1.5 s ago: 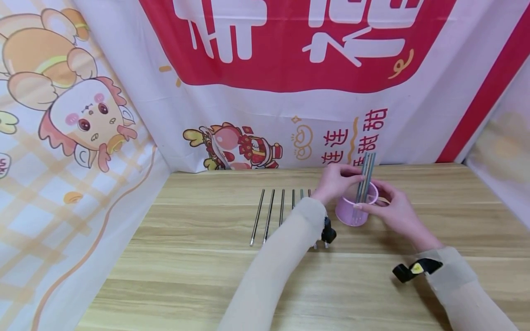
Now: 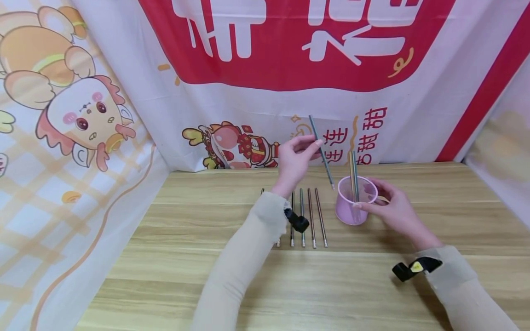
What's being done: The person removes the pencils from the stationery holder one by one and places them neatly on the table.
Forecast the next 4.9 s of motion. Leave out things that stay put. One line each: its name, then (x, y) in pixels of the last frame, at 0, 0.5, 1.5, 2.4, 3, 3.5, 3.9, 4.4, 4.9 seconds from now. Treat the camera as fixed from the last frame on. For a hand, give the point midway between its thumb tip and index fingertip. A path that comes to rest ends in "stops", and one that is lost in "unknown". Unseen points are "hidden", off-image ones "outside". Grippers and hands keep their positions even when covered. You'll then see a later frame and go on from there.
blue-teal pencil: (321, 152) (281, 163) (244, 197) (245, 216) stops
left hand: (315, 140) (276, 149) (243, 184) (247, 201) (247, 201) (247, 200) (247, 198) (265, 175) (306, 171)

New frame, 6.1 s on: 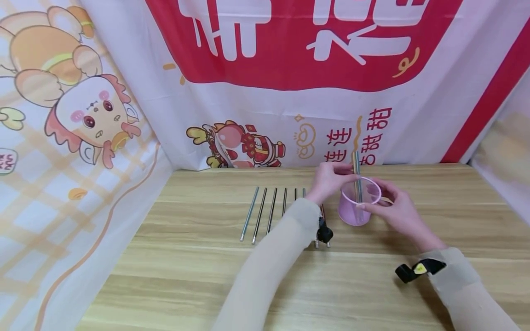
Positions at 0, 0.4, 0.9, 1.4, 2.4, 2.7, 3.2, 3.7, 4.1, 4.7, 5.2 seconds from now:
yellow pencil: (356, 179) (356, 179) (351, 178) (349, 166) (277, 166) (259, 170) (232, 187) (223, 206) (229, 208) (235, 211) (236, 211)
left hand: (352, 172) (352, 172) (346, 162) (341, 150) (268, 150) (252, 157) (228, 171) (220, 189) (230, 191) (238, 195) (239, 195)

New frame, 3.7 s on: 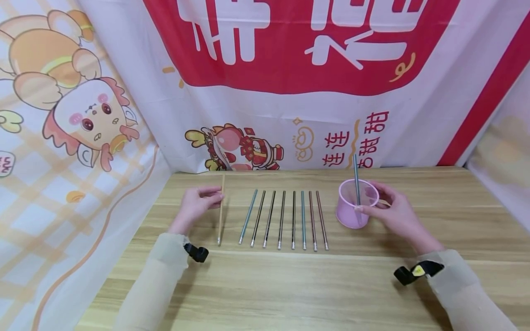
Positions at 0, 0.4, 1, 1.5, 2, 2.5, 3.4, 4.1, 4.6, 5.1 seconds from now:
yellow pencil: (221, 209) (228, 211) (233, 214) stops
left hand: (219, 191) (228, 194) (237, 198) (238, 198) (238, 198) (250, 178) (320, 173) (350, 173) stops

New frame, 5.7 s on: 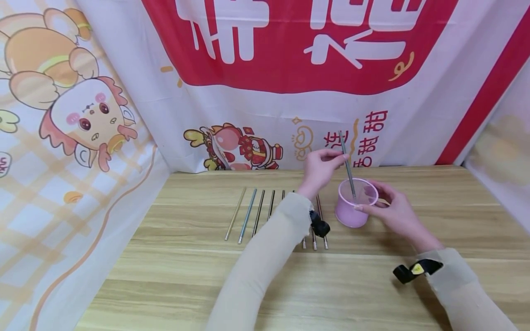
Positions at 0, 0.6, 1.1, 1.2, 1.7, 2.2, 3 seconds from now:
teal pencil: (349, 170) (313, 147) (254, 169) (244, 180) (213, 207) (221, 208) (225, 211)
left hand: (341, 155) (306, 138) (250, 160) (238, 167) (213, 194) (222, 197) (227, 199)

